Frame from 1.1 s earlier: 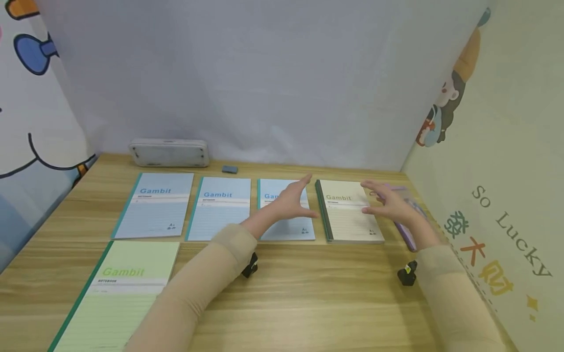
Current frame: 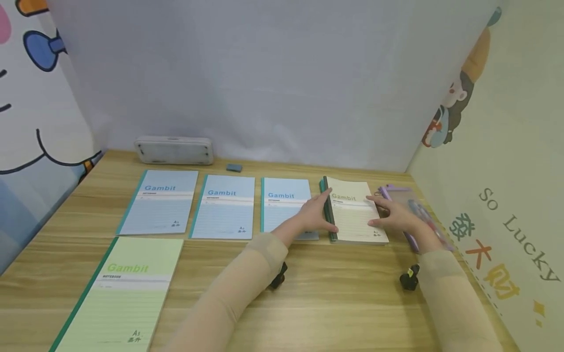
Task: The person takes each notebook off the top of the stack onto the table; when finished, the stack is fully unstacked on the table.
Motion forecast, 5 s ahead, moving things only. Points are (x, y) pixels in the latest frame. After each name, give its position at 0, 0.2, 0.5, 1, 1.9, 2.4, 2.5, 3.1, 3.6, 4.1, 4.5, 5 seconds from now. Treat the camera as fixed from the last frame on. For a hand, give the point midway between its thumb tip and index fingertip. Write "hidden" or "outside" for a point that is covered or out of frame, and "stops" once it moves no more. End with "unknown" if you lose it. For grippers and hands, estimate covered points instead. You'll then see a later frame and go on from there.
cream notebook with dark spine: (354, 208) (355, 206) (355, 202) (350, 187) (313, 170) (282, 181) (276, 187) (241, 230) (228, 265) (221, 291) stops
left hand: (329, 205) (330, 202) (327, 195) (320, 178) (285, 156) (253, 164) (246, 169) (215, 209) (208, 243) (203, 267) (201, 271) (208, 254)
right hand: (359, 207) (362, 203) (366, 195) (362, 183) (334, 165) (308, 174) (301, 179) (269, 215) (255, 250) (248, 271) (245, 270) (252, 262)

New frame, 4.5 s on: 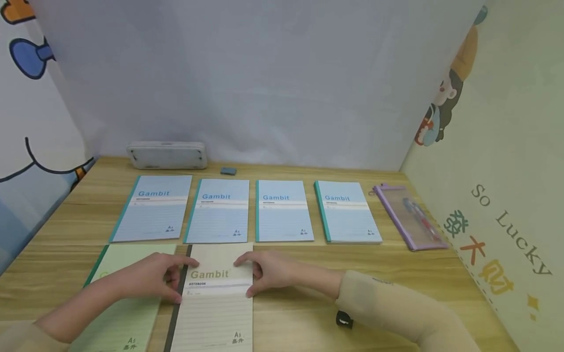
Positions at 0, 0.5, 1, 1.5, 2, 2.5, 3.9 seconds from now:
left hand: (196, 276) (203, 259) (226, 220) (271, 201) (306, 198) (321, 206) (328, 205)
right hand: (240, 273) (247, 265) (285, 223) (334, 191) (352, 189) (356, 197) (357, 201)

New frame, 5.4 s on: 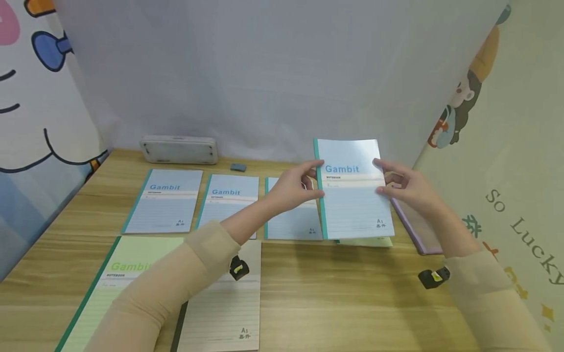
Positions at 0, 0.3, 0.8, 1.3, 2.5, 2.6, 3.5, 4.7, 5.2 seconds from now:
blue notebook with teal spine: (353, 188) (346, 201) (327, 251) (307, 284) (299, 294) stops
green notebook with green spine: (363, 242) (363, 242) (363, 242) (363, 242) (363, 242) (363, 242) (363, 242) (358, 209) (364, 204)
left hand: (319, 176) (312, 189) (295, 234) (278, 263) (311, 218) (317, 213) (334, 204) (331, 203) (331, 194)
right hand: (366, 175) (361, 186) (341, 230) (321, 258) (344, 220) (350, 213) (367, 203) (368, 200) (375, 192)

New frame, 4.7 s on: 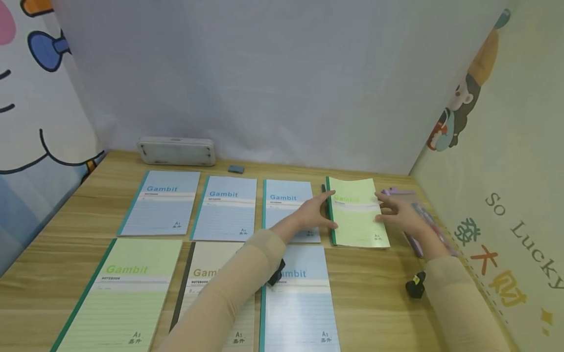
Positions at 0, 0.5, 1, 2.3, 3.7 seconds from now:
green notebook with green spine: (357, 211) (362, 206) (368, 202) (377, 280) (373, 302)
left hand: (330, 205) (329, 196) (335, 191) (339, 259) (326, 264)
right hand: (367, 203) (374, 194) (382, 189) (384, 248) (379, 251)

